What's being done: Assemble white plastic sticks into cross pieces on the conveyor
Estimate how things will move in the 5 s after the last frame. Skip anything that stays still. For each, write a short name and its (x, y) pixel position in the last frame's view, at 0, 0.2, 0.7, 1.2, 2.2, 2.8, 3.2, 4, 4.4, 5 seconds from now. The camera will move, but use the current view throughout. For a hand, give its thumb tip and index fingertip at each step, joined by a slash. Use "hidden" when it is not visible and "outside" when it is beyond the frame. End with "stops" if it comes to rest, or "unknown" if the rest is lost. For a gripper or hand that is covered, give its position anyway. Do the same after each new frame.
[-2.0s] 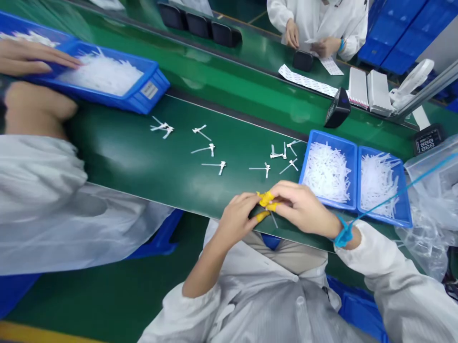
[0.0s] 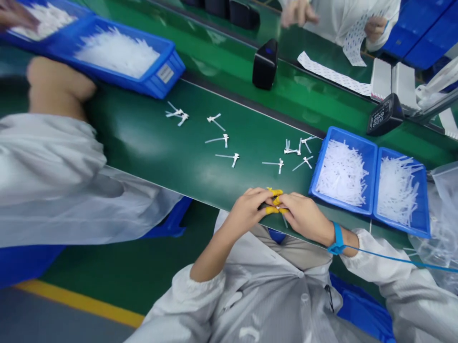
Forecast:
left hand: (274, 204)/(279, 199) (271, 206)/(275, 196) (267, 207)/(270, 194) (270, 208)/(269, 194) (269, 206)/(266, 201) (276, 209)/(271, 214) (273, 207)/(270, 209) (272, 205)/(268, 199) (272, 206)/(272, 207) (270, 206)/(273, 211)
right hand: (284, 211)/(279, 212) (280, 216)/(274, 211) (274, 210)/(267, 209) (275, 209)/(267, 206) (285, 204)/(280, 200) (283, 211)/(280, 207) (284, 206)/(280, 201) (282, 205)/(278, 198) (279, 209)/(278, 200) (278, 211)/(275, 201)

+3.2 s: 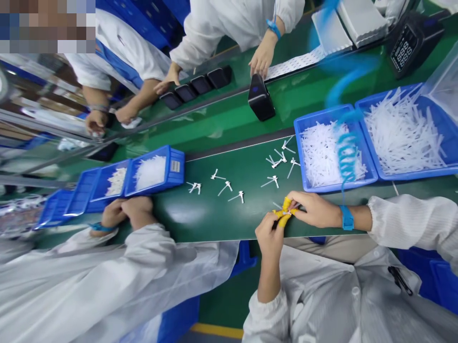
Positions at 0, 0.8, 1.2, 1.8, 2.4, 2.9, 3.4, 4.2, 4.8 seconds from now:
white plastic cross piece: (284, 212) (286, 212) (288, 217) (289, 217) (285, 216) (272, 204) (284, 188) stops
white plastic cross piece: (240, 195) (240, 195) (240, 195) (240, 195) (240, 195) (240, 195) (240, 195) (250, 202) (274, 217)
left hand: (287, 215)/(287, 218) (284, 216)/(280, 211) (283, 216)/(285, 216) (282, 217)/(287, 219) (281, 219)/(281, 216) (273, 208)/(269, 207) (281, 209)/(280, 197) (250, 217)/(255, 201) (271, 220)/(276, 216)
right hand: (295, 210)/(287, 209) (292, 210)/(285, 208) (292, 216)/(285, 210) (293, 217)/(284, 211) (287, 215)/(280, 207) (301, 184)/(290, 180) unknown

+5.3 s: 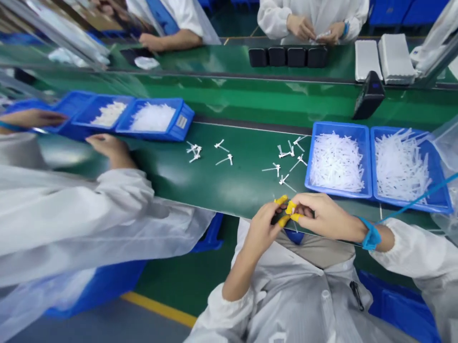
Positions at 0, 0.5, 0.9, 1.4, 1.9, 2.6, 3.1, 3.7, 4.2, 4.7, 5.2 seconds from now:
white plastic cross piece: (292, 212) (289, 213) (289, 213) (290, 213) (291, 213) (293, 211) (294, 211) (289, 202) (288, 203) (288, 202) (282, 197)
left hand: (288, 217)/(289, 205) (289, 215)/(291, 208) (286, 211)/(290, 209) (286, 211)/(288, 209) (286, 210)/(288, 208) (287, 211)/(290, 196) (286, 210)/(290, 196) (284, 205)/(284, 203) (284, 204)/(284, 205) (282, 203)/(283, 206) (277, 196)/(276, 193)
right hand: (298, 218)/(293, 219) (299, 211)/(295, 214) (299, 212)/(294, 212) (297, 211)/(292, 208) (296, 212)/(291, 209) (298, 212)/(285, 211) (295, 211)/(289, 213) (294, 203)/(288, 200) (293, 205)/(289, 202) (292, 205)/(289, 200) (307, 193)/(301, 181)

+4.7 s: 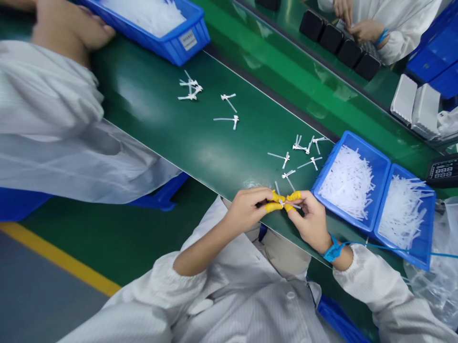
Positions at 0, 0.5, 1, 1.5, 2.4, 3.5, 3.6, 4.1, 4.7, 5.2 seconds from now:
white plastic cross piece: (281, 202) (280, 195) (300, 174) stops
white plastic cross piece: (234, 119) (234, 119) (234, 119) (238, 130) (259, 175) (295, 220) stops
thin white plastic stick: hidden hidden hidden hidden (353, 175) (301, 221) (301, 220) (301, 221) (307, 221) (301, 222)
left hand: (281, 203)/(278, 207) (281, 195)/(279, 190) (243, 140)/(237, 118) (238, 139)/(239, 132) (260, 176)/(260, 175) (291, 219)/(295, 216) (291, 220)/(295, 216) (292, 221)/(294, 218) (291, 216)/(294, 218) (289, 215)/(293, 215)
right hand: (287, 208)/(287, 202) (323, 209)/(328, 196) (344, 185)/(339, 177) (342, 185)/(340, 186) (353, 178)/(349, 179) (306, 224)/(300, 224) (307, 223)/(302, 223) (306, 223)/(304, 230) (306, 224)/(300, 217) (304, 224)/(296, 223)

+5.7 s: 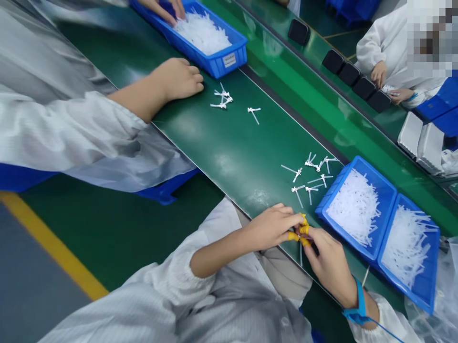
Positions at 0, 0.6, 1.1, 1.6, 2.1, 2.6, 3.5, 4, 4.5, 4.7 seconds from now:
left hand: (299, 237)/(300, 230) (298, 235)/(299, 232) (309, 241)/(307, 231) (305, 237)/(305, 222) (309, 240)/(302, 226) (308, 241)/(301, 234) (301, 244)/(297, 249) (304, 247)/(295, 248) (304, 245)/(299, 244) (299, 233)/(295, 227)
right hand: (308, 242)/(299, 239) (306, 239)/(301, 240) (313, 248)/(305, 246) (314, 241)/(312, 234) (311, 243)/(312, 238) (310, 245)/(312, 243) (312, 248)/(316, 244) (312, 249)/(314, 248) (313, 245)/(312, 241) (324, 253)/(326, 243)

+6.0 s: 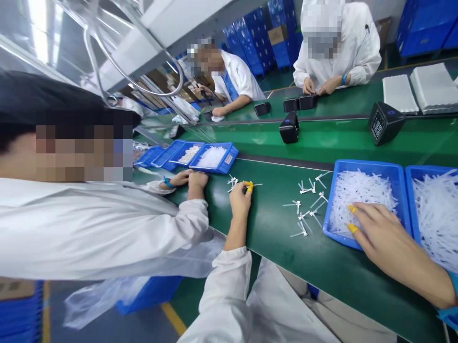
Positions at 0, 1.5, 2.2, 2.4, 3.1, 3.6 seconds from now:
white plastic cross piece: (251, 186) (333, 263) (330, 265) (329, 264) (327, 263) (325, 264)
left hand: (250, 187)/(250, 185) (333, 265)/(331, 256) (332, 268)/(334, 260) (333, 269)/(334, 260) (329, 262)/(335, 260) (331, 262)/(333, 259)
right hand: (354, 227)/(348, 214) (346, 268)/(335, 273) (343, 267)/(338, 271) (344, 266)/(341, 269) (344, 266)/(342, 267) (344, 270)/(336, 268)

